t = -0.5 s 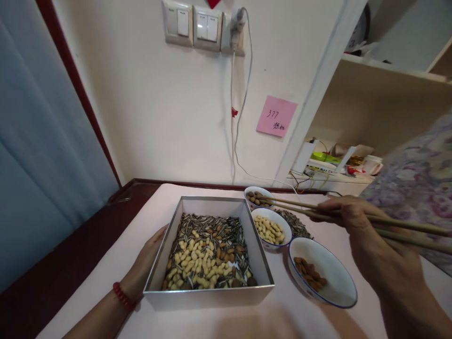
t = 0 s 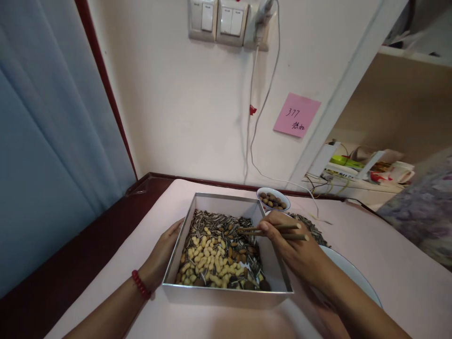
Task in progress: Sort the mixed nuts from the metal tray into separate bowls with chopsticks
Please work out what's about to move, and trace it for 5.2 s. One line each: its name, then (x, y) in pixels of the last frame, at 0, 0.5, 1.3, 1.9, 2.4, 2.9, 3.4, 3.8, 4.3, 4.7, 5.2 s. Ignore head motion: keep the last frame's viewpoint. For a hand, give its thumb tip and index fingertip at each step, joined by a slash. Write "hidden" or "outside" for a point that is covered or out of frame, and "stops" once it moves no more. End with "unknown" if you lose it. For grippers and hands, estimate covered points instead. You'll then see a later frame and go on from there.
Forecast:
pair of wooden chopsticks: (267, 232) (257, 231) (396, 223) (375, 223) (252, 219) (238, 219) (244, 222) (348, 225) (381, 227) (293, 227) (247, 227)
right hand: (263, 222)/(266, 238) (250, 223)/(253, 236) (396, 206)/(371, 209) (412, 210)/(365, 210) (254, 209)/(248, 218) (237, 212)/(239, 223) (243, 215)/(245, 229) (362, 217)/(340, 218) (403, 220)/(377, 219) (300, 222)/(287, 225) (246, 223)/(244, 233)

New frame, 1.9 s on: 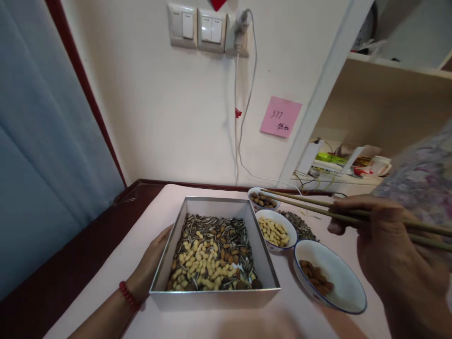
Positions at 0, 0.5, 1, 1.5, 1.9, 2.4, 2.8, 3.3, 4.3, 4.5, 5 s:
pair of wooden chopsticks: (346, 216) (239, 220) (226, 221) (233, 224) (325, 220) (356, 219) (277, 226) (236, 229) (311, 218) (353, 217) (315, 223)
right hand: (374, 202)/(338, 204) (240, 210)/(235, 220) (225, 215)/(228, 225) (231, 217)/(233, 230) (337, 211)/(319, 214) (373, 211)/(353, 212) (283, 220)/(272, 224) (234, 224)/(233, 235) (329, 212)/(311, 214) (370, 210)/(351, 212) (331, 216)/(309, 217)

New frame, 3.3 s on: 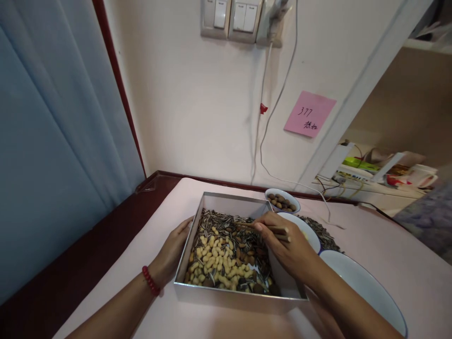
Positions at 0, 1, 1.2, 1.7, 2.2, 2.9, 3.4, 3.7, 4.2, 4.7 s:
pair of wooden chopsticks: (258, 228) (353, 227) (403, 232) (358, 232) (266, 229) (268, 229) (392, 232) (389, 231) (274, 228) (259, 225)
right hand: (257, 223)/(255, 234) (379, 223)/(353, 222) (432, 226)/(400, 225) (382, 228)/(349, 225) (267, 221)/(265, 235) (270, 224)/(268, 237) (405, 225)/(381, 224) (408, 227)/(378, 224) (275, 223)/(271, 234) (257, 218)/(258, 232)

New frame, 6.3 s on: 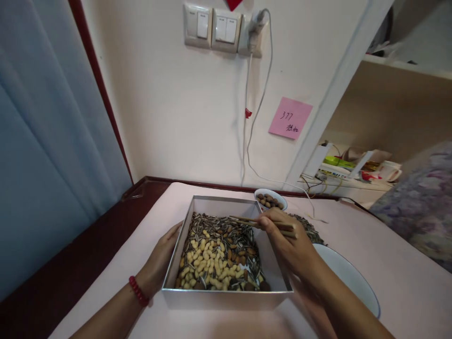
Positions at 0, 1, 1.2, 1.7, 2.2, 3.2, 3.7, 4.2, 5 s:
pair of wooden chopsticks: (261, 224) (290, 226) (345, 222) (341, 225) (258, 225) (285, 232) (368, 228) (279, 232) (256, 223)
right hand: (263, 218)/(261, 230) (297, 221)/(285, 227) (356, 218)/(338, 218) (353, 222)/(333, 220) (258, 220)/(257, 232) (292, 226)/(281, 233) (379, 222)/(358, 220) (282, 227)/(276, 237) (256, 215)/(259, 231)

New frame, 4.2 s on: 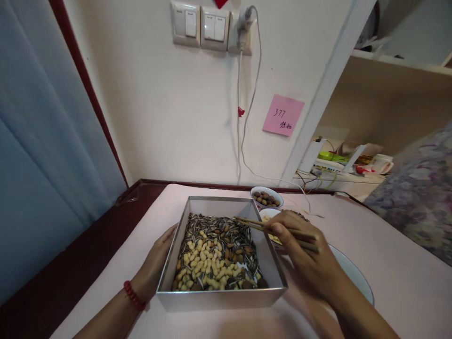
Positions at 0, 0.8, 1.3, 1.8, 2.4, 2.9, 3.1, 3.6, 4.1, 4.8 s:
pair of wooden chopsticks: (273, 230) (251, 222) (328, 216) (344, 213) (245, 229) (240, 228) (241, 227) (240, 226) (283, 230) (332, 223)
right hand: (276, 225)/(270, 235) (250, 214)/(254, 229) (336, 208)/(319, 210) (356, 208)/(337, 208) (244, 223)/(243, 237) (237, 222)/(238, 235) (237, 222)/(238, 235) (234, 221)/(236, 233) (285, 226)/(274, 230) (343, 219)/(325, 217)

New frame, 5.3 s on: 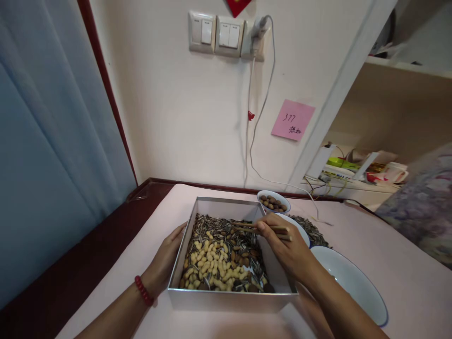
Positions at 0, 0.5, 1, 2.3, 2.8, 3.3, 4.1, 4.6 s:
pair of wooden chopsticks: (260, 228) (256, 227) (280, 232) (256, 222) (261, 226) (362, 221) (273, 222) (260, 222)
right hand: (259, 222)/(260, 236) (255, 220)/(258, 235) (285, 225)/(278, 236) (255, 216)/(256, 229) (261, 219)/(261, 233) (369, 213)/(351, 214) (272, 213)/(275, 230) (256, 215)/(256, 227)

